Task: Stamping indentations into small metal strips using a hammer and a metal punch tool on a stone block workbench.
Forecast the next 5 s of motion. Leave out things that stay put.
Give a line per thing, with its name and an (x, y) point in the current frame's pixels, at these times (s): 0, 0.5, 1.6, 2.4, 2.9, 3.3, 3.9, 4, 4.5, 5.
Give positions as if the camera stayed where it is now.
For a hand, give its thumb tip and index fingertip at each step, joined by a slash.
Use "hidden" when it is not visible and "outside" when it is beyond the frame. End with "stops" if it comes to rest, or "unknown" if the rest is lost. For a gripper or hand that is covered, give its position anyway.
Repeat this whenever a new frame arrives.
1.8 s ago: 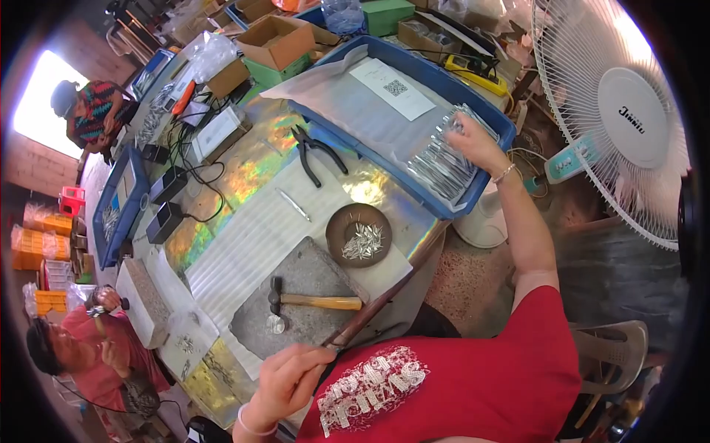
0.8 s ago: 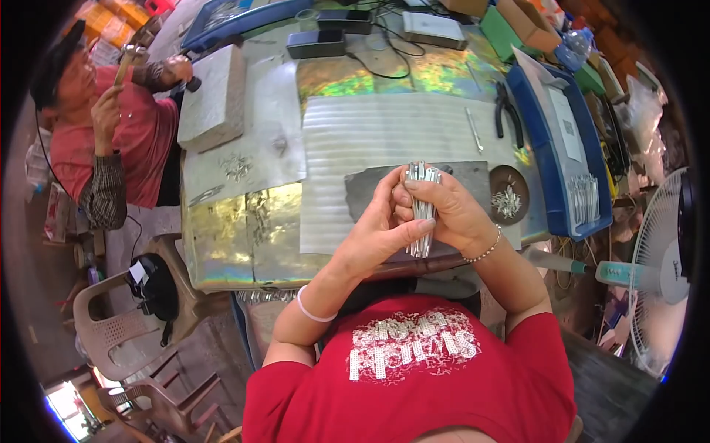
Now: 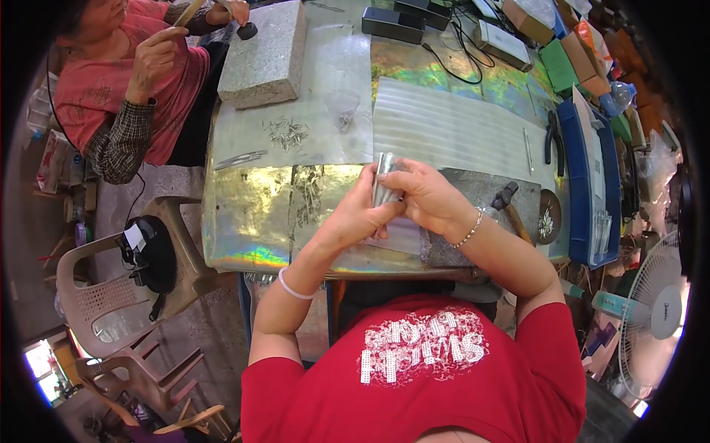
ball-peen hammer with wooden handle: (513, 215) hidden (508, 213) (561, 231) (549, 200) (535, 191) (545, 203) (550, 207) (508, 229) (506, 230)
bundle of silver metal strips: (385, 186) (390, 168) (398, 176) (396, 181) stops
slim silver metal strip: hidden hidden hidden (404, 194) (440, 214) (428, 223) (417, 218) (417, 219) (464, 215) (467, 217)
left hand: (405, 207)/(390, 172) (378, 178)/(373, 155) (395, 190)/(375, 167) (393, 189)/(408, 216) (450, 220)/(448, 213) (440, 226)/(446, 218) (429, 223)/(427, 217) (429, 223)/(427, 218) (469, 223)/(478, 223) (475, 229)/(480, 230)
right hand: (381, 178)/(374, 173) (477, 220)/(484, 169) (514, 234)/(519, 208) (552, 229)/(553, 223) (548, 207)/(552, 208) (542, 204)/(544, 205) (549, 215)/(550, 216) (549, 220)/(549, 221) (505, 254)/(502, 240) (498, 254)/(500, 240)

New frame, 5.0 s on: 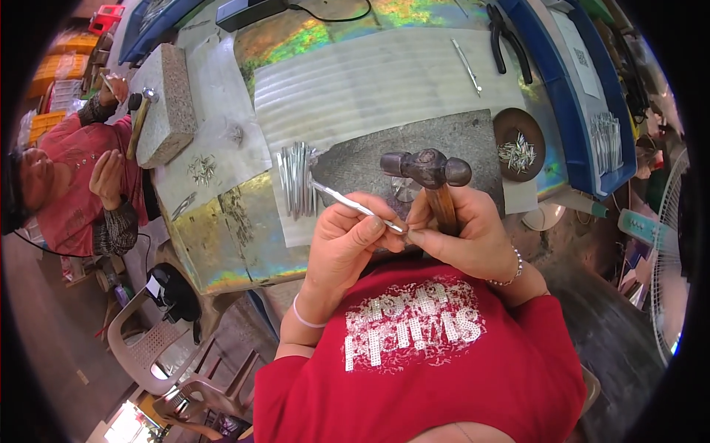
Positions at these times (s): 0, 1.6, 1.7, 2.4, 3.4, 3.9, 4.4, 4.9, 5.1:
ball-peen hammer with wooden handle: (438, 194) (453, 185) (453, 185) (450, 187) (426, 257) (493, 237) (479, 250) (471, 252) (559, 382)
slim silver metal strip: (356, 207) (363, 197) (363, 197) (363, 195) (419, 211) (421, 207) (416, 207) (415, 204) (429, 210)
left hand: (371, 219)/(386, 212) (394, 194)/(399, 193) (394, 194)/(399, 193) (394, 191)/(398, 191) (422, 222)/(418, 198) (408, 203)/(416, 197) (411, 209)/(412, 200) (405, 211)/(413, 199) (405, 205)/(414, 200)
right hand: (416, 240)/(413, 221) (443, 202)/(445, 186) (443, 203)/(445, 186) (441, 206)/(445, 183) (425, 250)/(425, 230) (503, 273)/(494, 230) (496, 281)/(488, 236) (494, 285)/(484, 246) (525, 317)/(516, 285)

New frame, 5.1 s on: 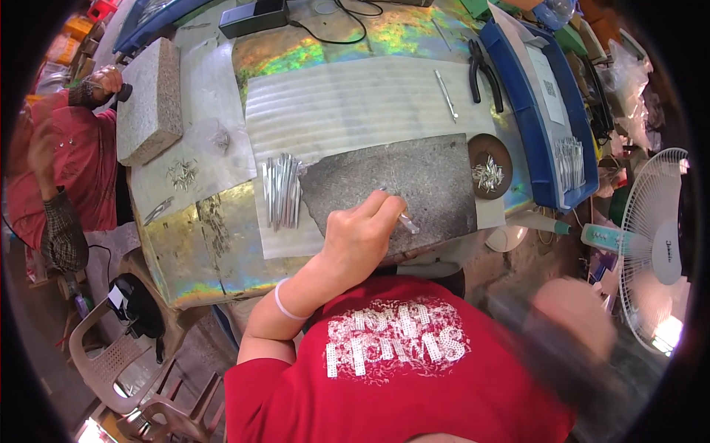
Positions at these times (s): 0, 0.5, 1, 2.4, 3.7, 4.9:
ball-peen hammer with wooden handle: (549, 349) (451, 252) (429, 185) stops
slim silver metal strip: (405, 220) (395, 217) (343, 188) (394, 203) (396, 256) (420, 264)
slim silver metal strip with pointed tip: (446, 94) (446, 94) (446, 94) (423, 221) (408, 230) (430, 246)
left hand: (383, 217)/(392, 211) (378, 214)/(391, 202) (352, 192)/(372, 202) (389, 217)/(395, 195) (406, 238)/(405, 232) (439, 250)/(420, 250)
right hand: (506, 298)/(495, 268) (485, 277)/(475, 235) (445, 212)/(442, 177) (422, 218)/(422, 208) (410, 216)/(420, 221) (436, 202)/(439, 215)

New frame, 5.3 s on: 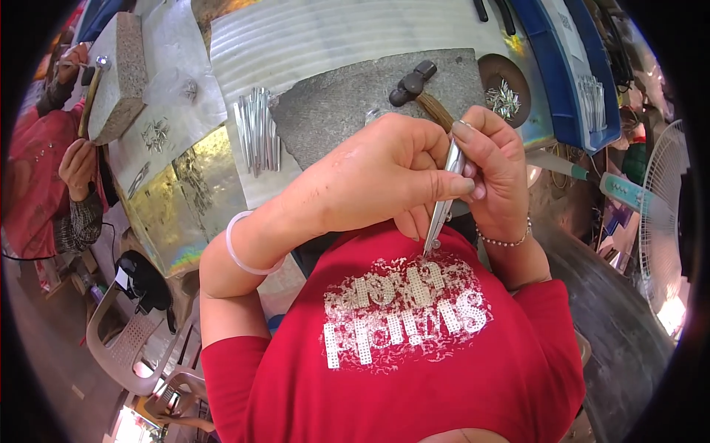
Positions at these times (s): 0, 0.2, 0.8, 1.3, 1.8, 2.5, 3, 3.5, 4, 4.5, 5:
ball-peen hammer with wooden handle: (435, 109) (435, 109) (435, 109) (437, 107) (455, 125) (462, 137) (461, 136) (462, 140) (459, 141) (461, 132) (425, 175)
slim silver metal strip: (442, 202) (439, 197) (307, 150) (321, 125) (338, 128) (338, 126) (337, 126) (340, 125) (334, 122) (390, 161) (397, 156)
slim silver metal strip with pointed tip: (451, 181) (448, 177) (450, 10) (438, 3) stops
left hand: (470, 186)/(447, 186) (465, 175)/(447, 176) (333, 159)/(321, 149) (362, 140)/(362, 128) (372, 133)/(373, 130) (369, 129)/(370, 126) (371, 129)/(372, 128) (372, 125)/(374, 126) (369, 125)/(371, 126) (376, 143)/(391, 128) (391, 167)/(400, 144)
right hand: (462, 124)/(467, 141) (456, 118)/(462, 136) outside (455, 144)/(453, 105) (459, 156)/(460, 118) (460, 168)/(463, 131) (459, 168)/(464, 129) (457, 174)/(463, 131) (458, 169)/(461, 131) (452, 171)/(456, 128) (417, 191)/(418, 154)

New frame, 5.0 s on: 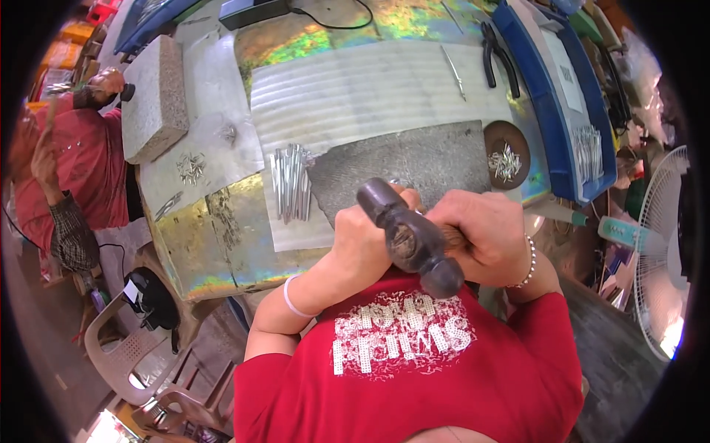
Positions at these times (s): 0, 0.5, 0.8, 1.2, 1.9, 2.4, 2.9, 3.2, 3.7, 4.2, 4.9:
ball-peen hammer with wooden handle: (430, 239) (497, 247) (470, 247) (542, 256) (445, 176) stops
slim silver metal strip: (409, 218) (416, 213) (410, 208) (418, 212) (376, 197) (417, 235) (406, 252) (400, 243) (393, 241) (387, 244) (311, 100)
left hand: (404, 225)/(412, 206) (399, 209)/(409, 200) (399, 209)/(406, 202) (398, 202)/(407, 198) (388, 196)/(393, 195) (392, 246)/(398, 233) (406, 262)/(403, 254) (400, 255)/(399, 246) (391, 253)/(402, 232) (384, 255)/(396, 235) (311, 67)/(308, 76)
right hand: (424, 250)/(427, 223) (493, 279)/(491, 236) (478, 280)/(475, 231) (510, 279)/(517, 228) (429, 235)/(432, 197) (440, 215)/(435, 211) (397, 226)/(393, 225) (386, 219)/(384, 224) (376, 218)/(374, 223) (369, 220)/(368, 224) (420, 240)/(412, 218)

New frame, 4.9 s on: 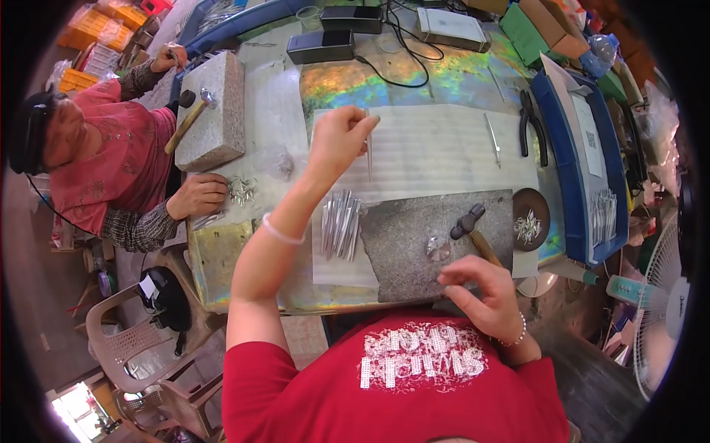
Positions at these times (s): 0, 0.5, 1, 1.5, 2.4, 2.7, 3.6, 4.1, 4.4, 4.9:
ball-peen hammer with wooden handle: (480, 243) (480, 242) (472, 236) (542, 204) (522, 196) (568, 216) (482, 260) (472, 267) (456, 249) (486, 244)
slim silver metal strip: hidden hidden hidden (353, 252) (363, 261) (366, 265) (412, 250) (397, 255) (377, 242) (404, 244)
left hand: (374, 119)/(369, 126) (342, 156)/(334, 146) (309, 214)/(308, 194) (347, 251)/(339, 233) (374, 263)/(375, 255) (378, 270)/(373, 255) (415, 256)/(429, 255) (414, 264)/(422, 259) (398, 251)/(401, 246) (426, 250)/(430, 250)
right hand: (450, 292)/(447, 272) (484, 261)/(488, 242) (479, 263)/(484, 234) (538, 212)/(542, 210) (530, 213)/(535, 207) (547, 228)/(550, 230) (448, 278)/(451, 268) (442, 287)/(448, 263) (446, 265)/(455, 234) (476, 257)/(479, 227)

